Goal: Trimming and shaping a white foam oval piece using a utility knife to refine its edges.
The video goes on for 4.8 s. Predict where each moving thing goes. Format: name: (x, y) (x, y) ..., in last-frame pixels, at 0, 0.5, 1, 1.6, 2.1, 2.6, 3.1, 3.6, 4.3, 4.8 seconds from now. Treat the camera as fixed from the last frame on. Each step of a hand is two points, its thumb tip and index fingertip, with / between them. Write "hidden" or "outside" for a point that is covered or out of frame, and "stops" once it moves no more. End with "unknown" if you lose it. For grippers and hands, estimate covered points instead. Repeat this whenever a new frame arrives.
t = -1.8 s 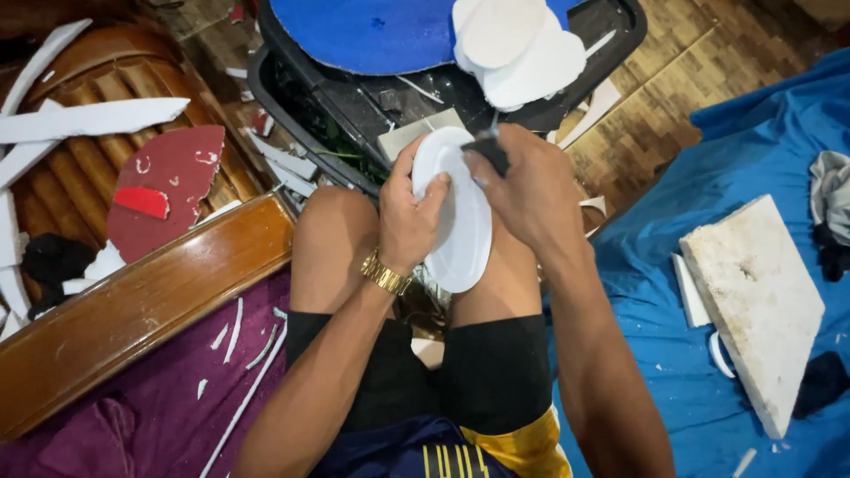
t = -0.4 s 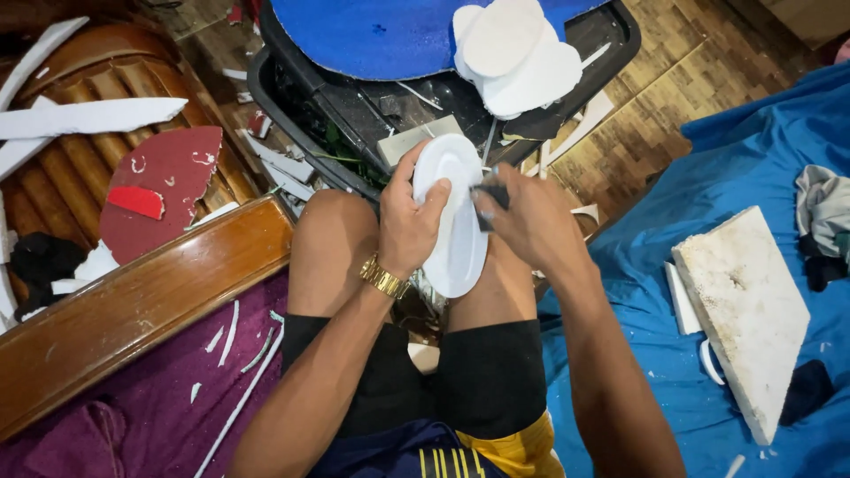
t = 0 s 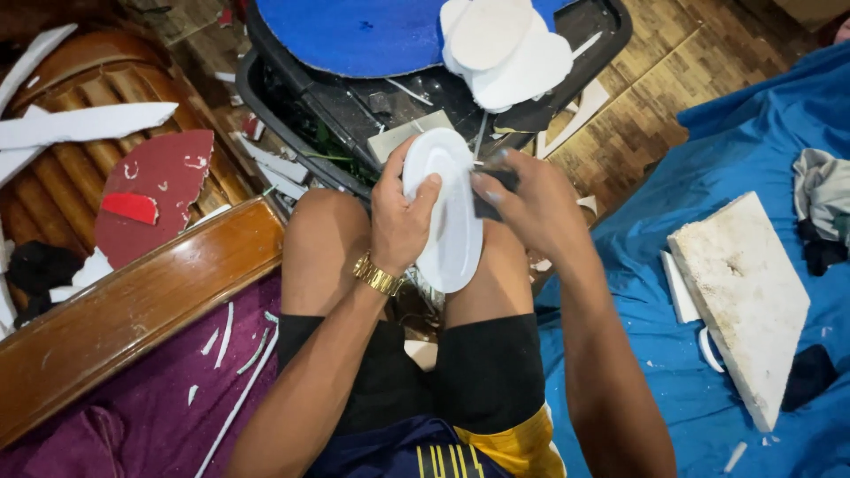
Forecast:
dark sandpaper square: (491, 190) (484, 235) (469, 191) (516, 220) (484, 165) (468, 145) (472, 141) (492, 192) (492, 253) (479, 243)
right hand: (478, 191)/(487, 181) (475, 238)/(489, 226) (465, 202)/(478, 192) (505, 206)/(511, 201) (473, 172)/(485, 162) (472, 156)/(476, 148) (460, 155)/(478, 148) (481, 195)/(482, 181) (479, 240)/(479, 228) (463, 235)/(467, 225)

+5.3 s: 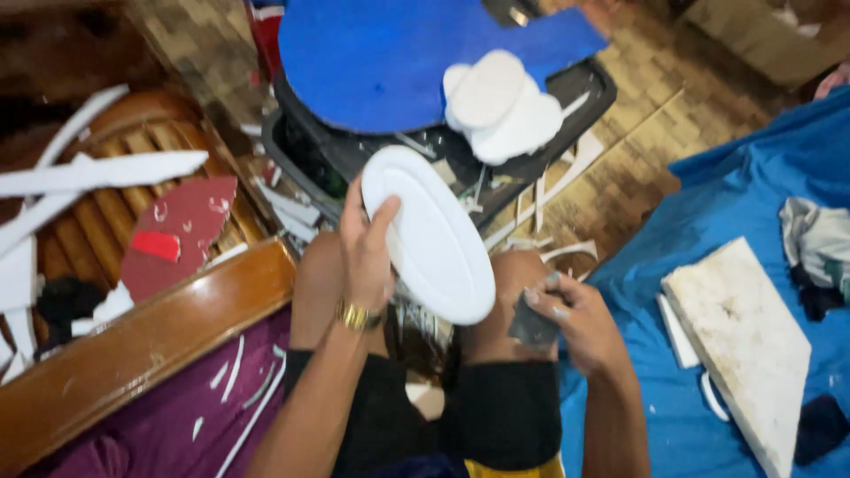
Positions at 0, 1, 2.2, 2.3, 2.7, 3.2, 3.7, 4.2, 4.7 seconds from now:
white foam oval: (428, 235) (452, 265) (464, 267) (463, 265) (464, 267) (464, 266) (454, 262) (452, 272) (462, 283)
dark sandpaper square: (535, 320) (545, 290) (483, 260) (482, 262) (486, 260) (492, 256) (528, 276) (521, 253) (486, 216)
left hand: (398, 200)/(375, 168) (431, 228)/(435, 208) (445, 242)/(459, 217) (446, 242)/(459, 217) (447, 242)/(460, 217) (446, 242)/(459, 217) (420, 227)/(429, 203) (420, 223)/(422, 194) (445, 235)/(449, 206)
right hand: (523, 303)/(527, 301) (531, 289)/(534, 257) (475, 232)/(501, 222) (472, 235)/(499, 223) (471, 236)/(497, 223) (477, 232)/(502, 218) (523, 244)/(534, 231) (505, 241)/(507, 225) (478, 228)/(486, 215)

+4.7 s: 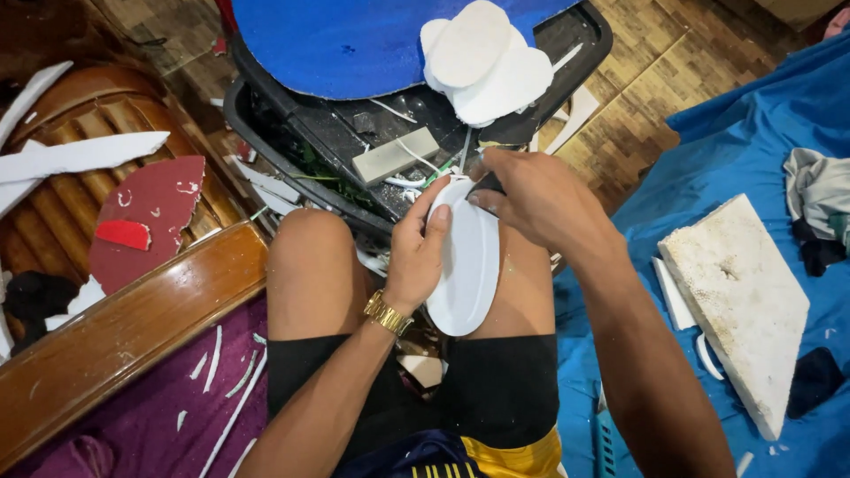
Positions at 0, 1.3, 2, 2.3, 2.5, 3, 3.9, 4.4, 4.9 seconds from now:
white foam oval: (464, 258) (458, 262) (454, 245) (465, 254) (485, 260) (491, 236) (476, 233) stops
dark sandpaper square: (487, 185) (556, 219) (518, 265) (527, 259) (552, 258) (625, 233) (472, 225) (466, 226) (465, 225)
left hand: (444, 207)/(447, 176) (426, 205)/(433, 176) (416, 196)/(414, 153) (426, 192)/(412, 165) (424, 200)/(428, 174) (412, 202)/(420, 181) (416, 211)/(421, 184) stops
right hand: (479, 198)/(488, 183) (529, 211)/(538, 198) (517, 252)/(498, 234) (489, 275)/(495, 270) (518, 266)/(517, 259) (589, 223)/(608, 181) (446, 215)/(469, 185) (439, 215)/(466, 183) (438, 217)/(467, 181)

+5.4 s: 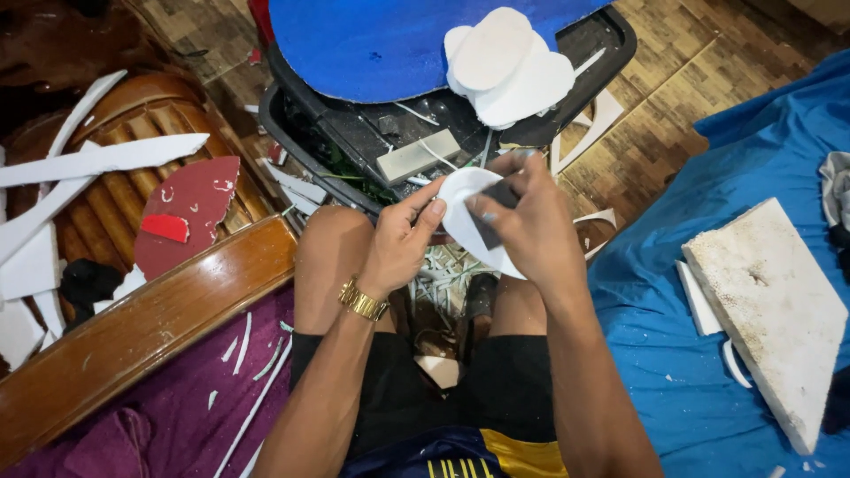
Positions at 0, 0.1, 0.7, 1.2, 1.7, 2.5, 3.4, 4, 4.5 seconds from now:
white foam oval: (491, 226) (492, 225) (493, 225) (505, 220) (584, 280) (505, 231) (472, 215) stops
dark sandpaper square: (493, 214) (490, 208) (485, 222) (634, 246) (702, 355) (594, 334) (479, 159) (498, 182) (516, 181)
left hand: (439, 200)/(445, 176) (439, 201)/(446, 177) (437, 200)/(443, 176) (429, 199)/(437, 170) (461, 265)/(475, 213) (434, 204)/(421, 175) (434, 168)/(428, 155) stops
right hand: (465, 211)/(489, 172) (465, 201)/(494, 166) (464, 212)/(486, 166) (632, 220)/(651, 191) (708, 316)/(685, 295) (595, 289)/(584, 285) (471, 174)/(479, 165) (487, 200)/(503, 191) (498, 193)/(514, 191)

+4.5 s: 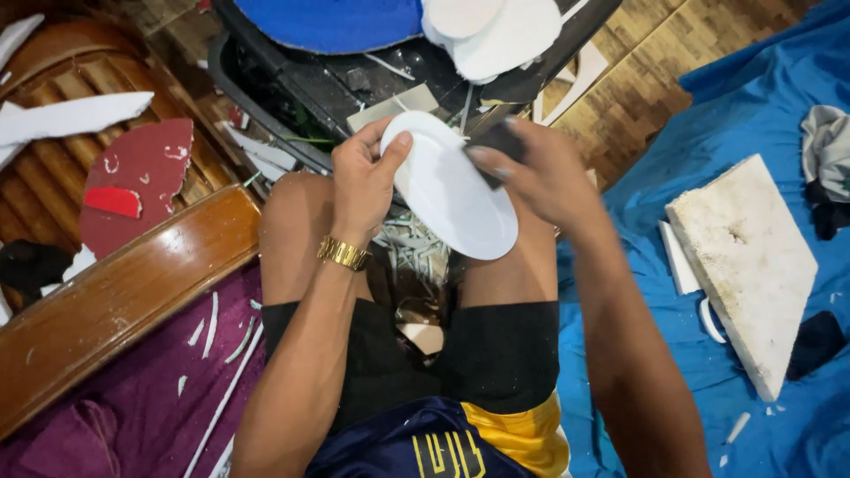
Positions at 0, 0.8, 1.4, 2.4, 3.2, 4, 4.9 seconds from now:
white foam oval: (449, 185) (442, 179) (473, 157) (561, 187) (463, 177) (451, 219) (456, 218)
dark sandpaper square: (494, 151) (579, 246) hidden (671, 384) stops
blue utility knife: (600, 432) (600, 432) (600, 432) (600, 432) (600, 432) (602, 229) (535, 195)
left hand: (406, 137)/(402, 120) (388, 136)/(385, 118) (392, 165)/(395, 147) (381, 186)/(434, 169) (463, 171)/(456, 133) (470, 204)/(470, 159) (473, 204)/(473, 160)
right hand: (477, 164)/(493, 162) (563, 237)/(570, 236) (636, 336)/(672, 323) (666, 161)/(654, 127) (611, 328)/(619, 332) (592, 255)/(592, 215) (533, 206)/(515, 172)

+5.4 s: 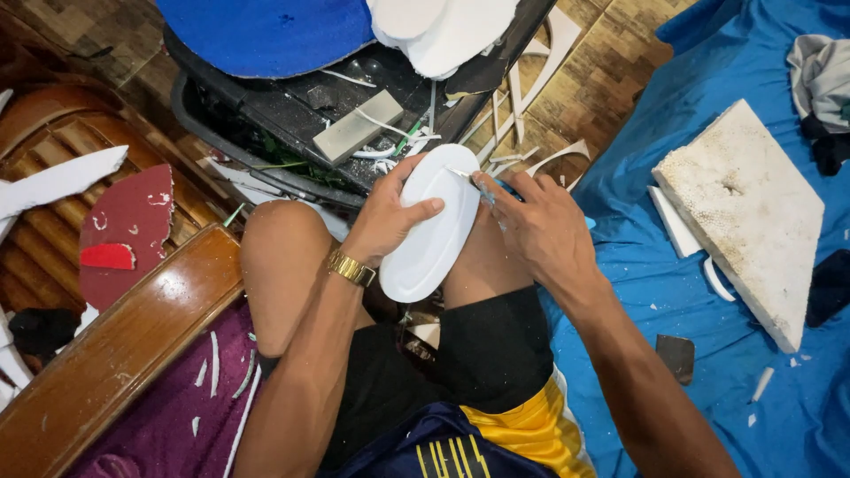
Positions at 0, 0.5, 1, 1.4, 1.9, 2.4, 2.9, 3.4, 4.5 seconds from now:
blue utility knife: (489, 195) (487, 197) (482, 200) (473, 201) (471, 209) (471, 213) (472, 211) (477, 210) (466, 201)
right hand: (493, 203)/(481, 180) (485, 208)/(480, 190) (478, 213)/(477, 192) (461, 217)/(467, 192) (453, 222)/(467, 194) (454, 221)/(471, 198) (458, 220)/(473, 204) (471, 222)/(468, 196) (461, 213)/(463, 188)

